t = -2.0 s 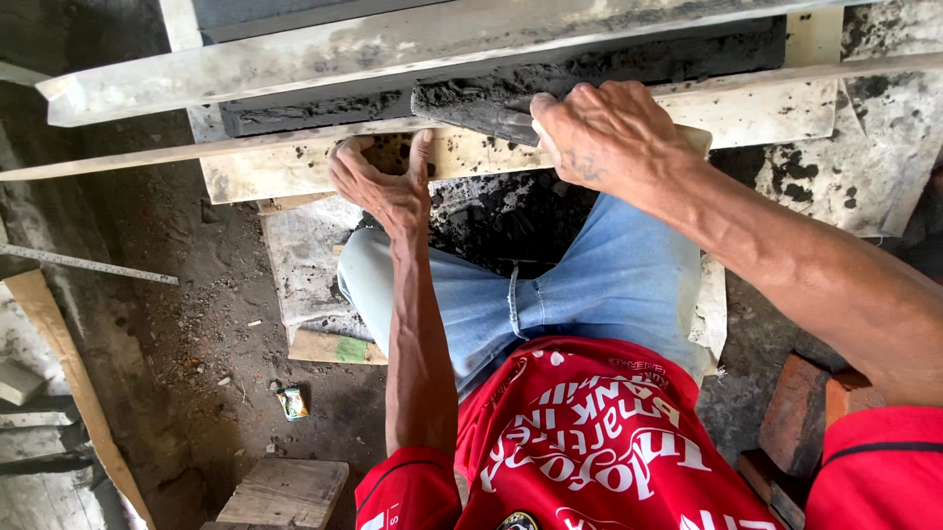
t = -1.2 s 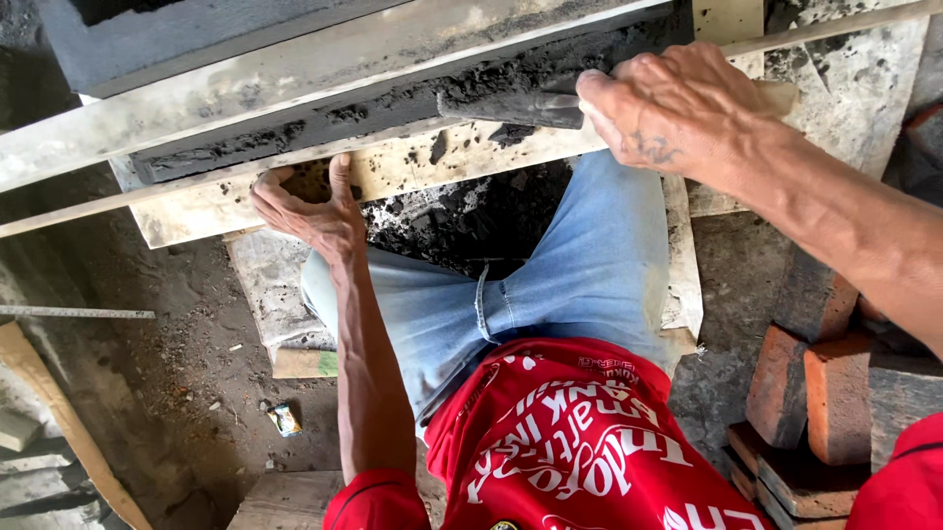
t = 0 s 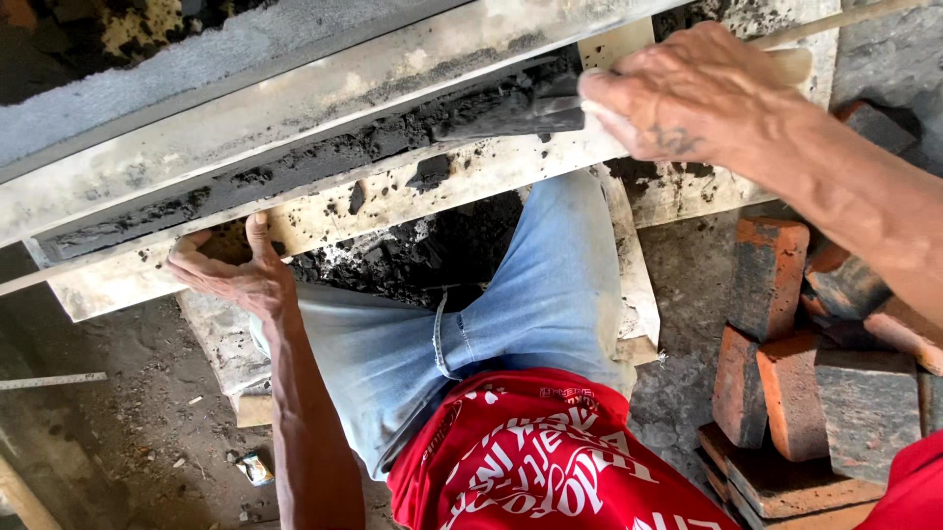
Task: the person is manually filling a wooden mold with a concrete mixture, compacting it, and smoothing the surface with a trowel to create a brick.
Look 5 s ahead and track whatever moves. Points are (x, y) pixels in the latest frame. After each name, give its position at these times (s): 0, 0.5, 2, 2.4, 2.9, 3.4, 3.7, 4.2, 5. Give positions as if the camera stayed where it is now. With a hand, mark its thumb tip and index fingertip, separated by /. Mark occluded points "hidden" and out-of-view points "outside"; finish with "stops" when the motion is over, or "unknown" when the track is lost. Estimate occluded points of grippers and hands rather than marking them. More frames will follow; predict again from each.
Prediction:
steel trowel with wooden handle: (560, 112) (544, 110) (449, 148) (328, 181) (285, 199) (373, 176) (481, 151) (626, 151) (646, 262)
left hand: (255, 218)/(210, 235) (254, 222)/(203, 235) (244, 226)/(197, 242) (240, 226)/(195, 242) (230, 233)/(192, 245) (254, 221)/(205, 240) (250, 226)/(200, 242) (254, 230)/(205, 247) (257, 227)/(213, 243)
right hand: (627, 109)/(635, 100) (612, 96)/(621, 95) (496, 146)/(514, 137) (378, 167)/(396, 177) (342, 194)/(336, 180) (438, 164)/(427, 160) (555, 147)/(548, 140) (670, 172)/(695, 169) (682, 300)/(683, 295)

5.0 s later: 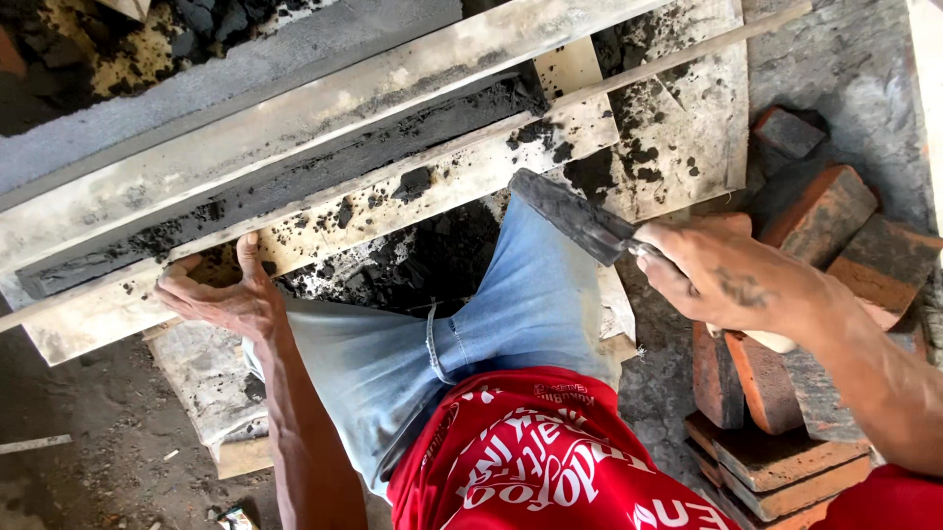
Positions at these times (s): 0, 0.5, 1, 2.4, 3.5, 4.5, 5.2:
steel trowel with wooden handle: (610, 240) (571, 187) (655, 215) (570, 190) (552, 202) (513, 74) (510, 75)
right hand: (645, 268)/(645, 266) (591, 220)/(591, 223) (654, 281)/(659, 264) (580, 217)/(577, 243) (584, 236)/(580, 225) (546, 104)/(563, 97) (543, 110)/(555, 97)

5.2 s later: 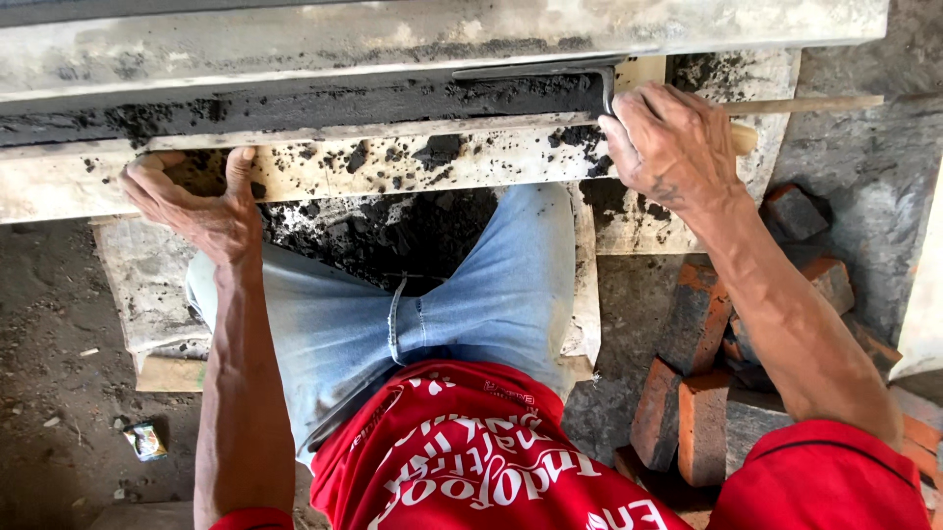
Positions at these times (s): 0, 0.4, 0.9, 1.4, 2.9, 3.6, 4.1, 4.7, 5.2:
steel trowel with wooden handle: (585, 69) (571, 162) (480, 67) (481, 70) (335, 85) (267, 94) (226, 89) (173, 103) (160, 107)
left hand: (242, 152)/(183, 169) (237, 156)/(176, 167) (243, 147)/(170, 163) (219, 158)/(163, 171) (208, 164)/(152, 170) (202, 168)/(160, 171) (226, 167)/(162, 174) stops
right hand: (606, 117)/(622, 108) (573, 180)/(586, 177) (506, 128)/(524, 120) (504, 122)/(526, 116) (374, 134)/(391, 138) (305, 137)/(326, 140) (267, 146)/(288, 135) (215, 158)/(241, 139) (204, 164)/(224, 143)

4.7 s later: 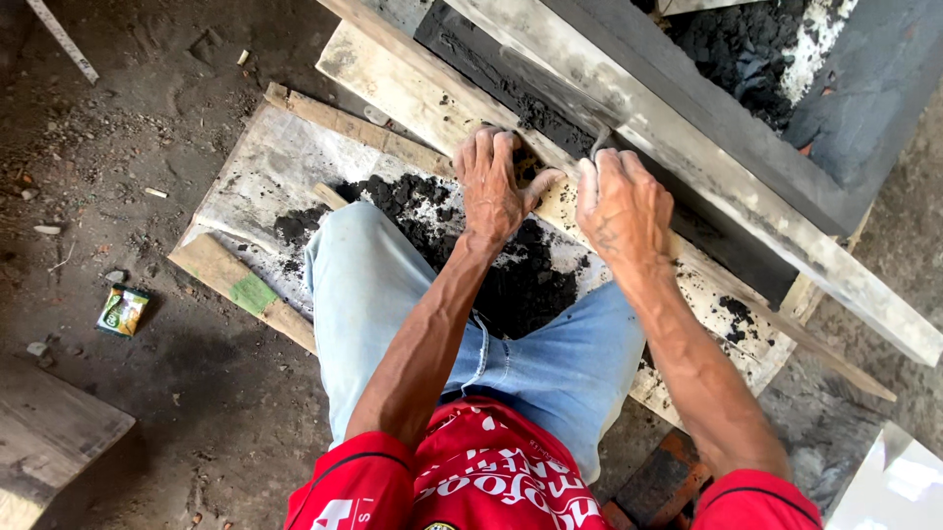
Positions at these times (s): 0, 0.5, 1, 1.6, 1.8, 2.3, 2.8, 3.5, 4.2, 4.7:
steel trowel with wooden handle: (592, 125) (585, 122) (578, 114) (548, 91) (534, 92) (525, 88) (532, 87) (578, 133) (565, 167) (641, 166)
left hand: (560, 177)/(517, 149) (559, 177)/(515, 151) (557, 178)/(514, 153) (546, 175)/(513, 157) (538, 171)/(514, 157) (527, 175)/(512, 156) (535, 174)/(514, 155) (550, 165)/(513, 137) (566, 183)/(510, 147) (553, 183)/(503, 132)
right hand: (586, 173)/(600, 172) (576, 170)/(592, 167) (568, 165)/(580, 168) (541, 147)/(549, 153) (523, 145)/(539, 149) (516, 138)/(533, 137) (526, 140)/(540, 140) (569, 192)/(572, 202) (573, 227)/(577, 227) (633, 221)/(640, 221)

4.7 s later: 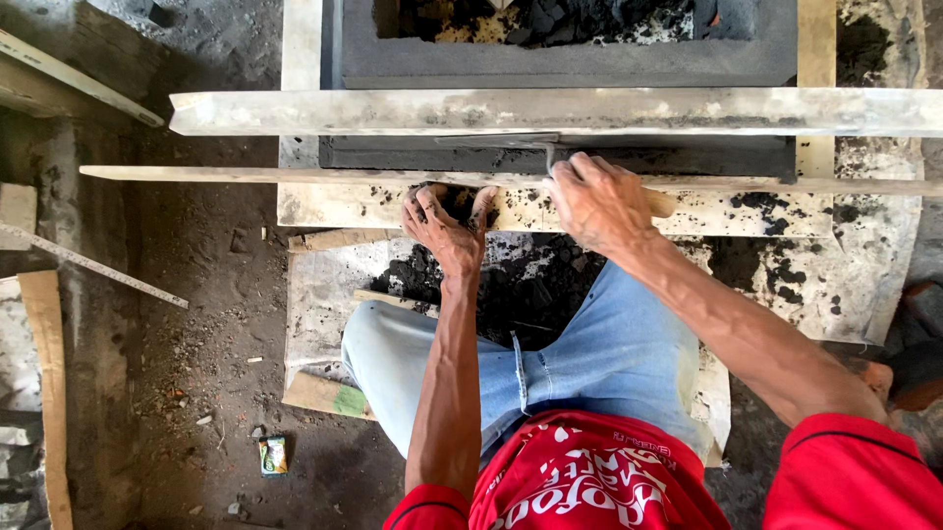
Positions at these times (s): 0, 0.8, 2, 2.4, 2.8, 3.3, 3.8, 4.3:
steel trowel with wooden handle: (536, 143) (524, 147) (602, 142) (591, 175) (696, 142) (665, 179) (754, 139) (710, 193)
left hand: (487, 196)/(422, 185) (487, 192)/(427, 187) (477, 179)/(426, 185) (500, 197)/(446, 191) (504, 189)/(449, 188) (495, 187)/(440, 188) (493, 184)/(449, 192) (481, 180)/(445, 188)
right hand: (561, 190)/(569, 186) (548, 191)/(557, 183) (625, 188)/(631, 184) (610, 220)/(616, 218) (712, 183)/(721, 181) (692, 226)/(694, 219) (772, 183)/(775, 180) (740, 228)/(739, 216)

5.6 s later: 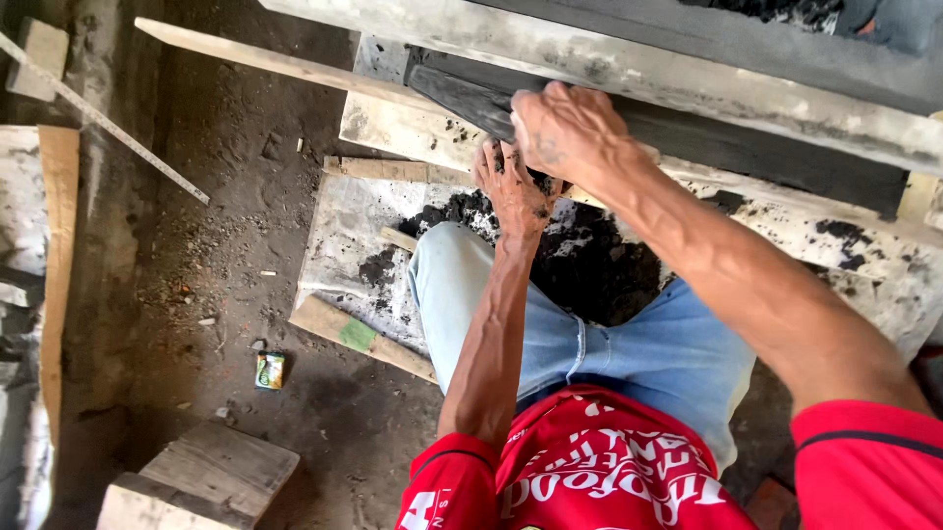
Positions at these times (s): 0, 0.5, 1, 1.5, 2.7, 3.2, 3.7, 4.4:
steel trowel with wooden handle: (498, 113) (623, 146) (704, 173) (768, 199) (786, 214) (814, 216) (855, 214) (850, 270)
left hand: (566, 176)/(505, 139) (567, 160)/(506, 134) (553, 163)/(484, 133) (565, 165)/(527, 147) (470, 166)/(427, 148) (493, 163)/(465, 151) (487, 156)/(466, 149) (548, 158)/(482, 133)
right hand: (538, 135)/(543, 131) (660, 161)/(675, 168) (743, 214)/(749, 194) (819, 232)/(817, 221) (832, 245)/(830, 238) (858, 230)/(873, 240) (915, 259)/(913, 243) (869, 324)/(877, 298)

